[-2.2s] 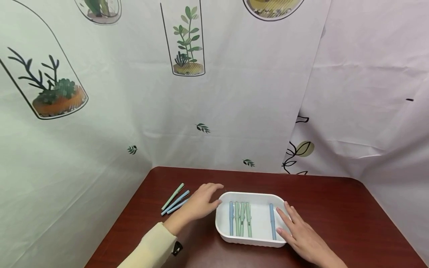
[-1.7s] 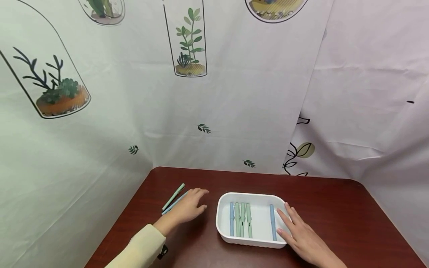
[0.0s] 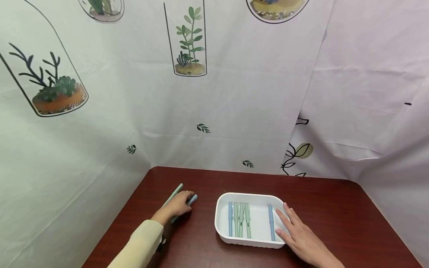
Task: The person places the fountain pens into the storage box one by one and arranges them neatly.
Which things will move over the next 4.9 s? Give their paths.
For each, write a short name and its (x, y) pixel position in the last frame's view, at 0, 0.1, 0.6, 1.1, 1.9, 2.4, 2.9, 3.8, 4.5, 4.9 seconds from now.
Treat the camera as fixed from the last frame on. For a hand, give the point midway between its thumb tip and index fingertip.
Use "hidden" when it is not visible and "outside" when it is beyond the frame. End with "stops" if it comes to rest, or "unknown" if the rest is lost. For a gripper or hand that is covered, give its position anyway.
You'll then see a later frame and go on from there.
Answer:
blue fountain pen: (184, 208) (184, 209) (186, 211) (188, 206) (203, 205) (211, 206) (219, 207) (234, 207) (244, 212) (253, 214)
left hand: (189, 203) (188, 205) (185, 206) (188, 208) (202, 201) (210, 198) (218, 198) (233, 198) (245, 204) (253, 207)

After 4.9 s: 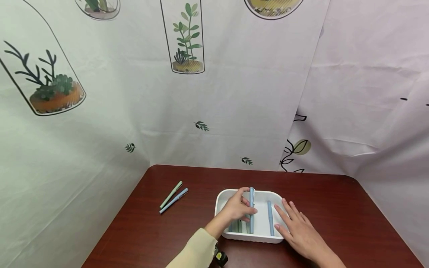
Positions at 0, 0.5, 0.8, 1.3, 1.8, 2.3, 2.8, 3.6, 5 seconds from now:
blue fountain pen: (252, 210) (259, 211) (262, 213) (264, 214) (265, 215) (265, 216) stops
left hand: (252, 203) (260, 205) (263, 207) (265, 211) (265, 214) (265, 215) (260, 216) (237, 202) (196, 191)

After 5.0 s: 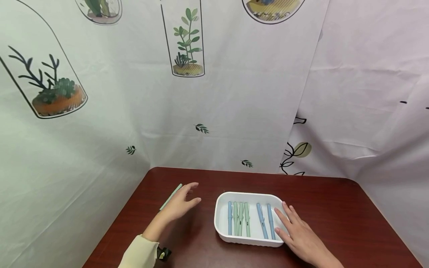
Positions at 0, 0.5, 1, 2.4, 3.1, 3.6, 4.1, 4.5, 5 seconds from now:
blue fountain pen: (174, 203) (174, 203) (177, 201) (179, 207) (182, 207) (185, 207) (190, 205) (196, 204) (203, 202)
left hand: (195, 193) (186, 196) (182, 198) (177, 203) (180, 202) (183, 199) (187, 197) (193, 195) (200, 193)

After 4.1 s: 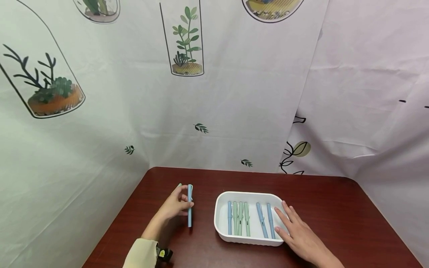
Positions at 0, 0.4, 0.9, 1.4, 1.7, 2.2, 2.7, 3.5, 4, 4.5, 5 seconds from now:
blue fountain pen: (190, 205) (195, 204) (203, 202) (214, 199) (222, 200) (230, 201) (240, 205) (250, 211) (255, 214) (256, 215) (258, 217)
left hand: (187, 197) (192, 195) (200, 193) (212, 191) (220, 191) (229, 192) (239, 196) (250, 202) (255, 208) (256, 213) (258, 216)

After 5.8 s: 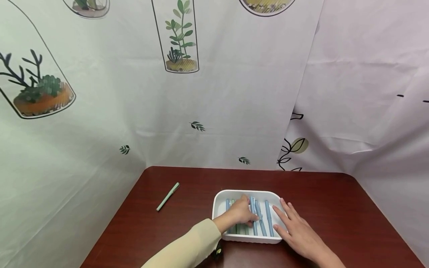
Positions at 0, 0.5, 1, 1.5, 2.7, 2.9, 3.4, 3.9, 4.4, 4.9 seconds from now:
left hand: (253, 215) (250, 214) (251, 213) (251, 211) (216, 186) (208, 185) (188, 185) (175, 184) (168, 187) (168, 190)

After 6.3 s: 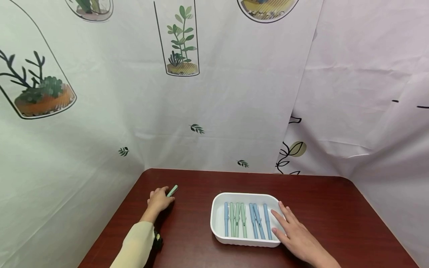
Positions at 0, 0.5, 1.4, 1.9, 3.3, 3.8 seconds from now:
green fountain pen: (166, 198) (167, 199) (166, 199) (172, 200) (198, 201) (208, 200)
left hand: (166, 195) (166, 195) (164, 194) (169, 192) (195, 193) (205, 191)

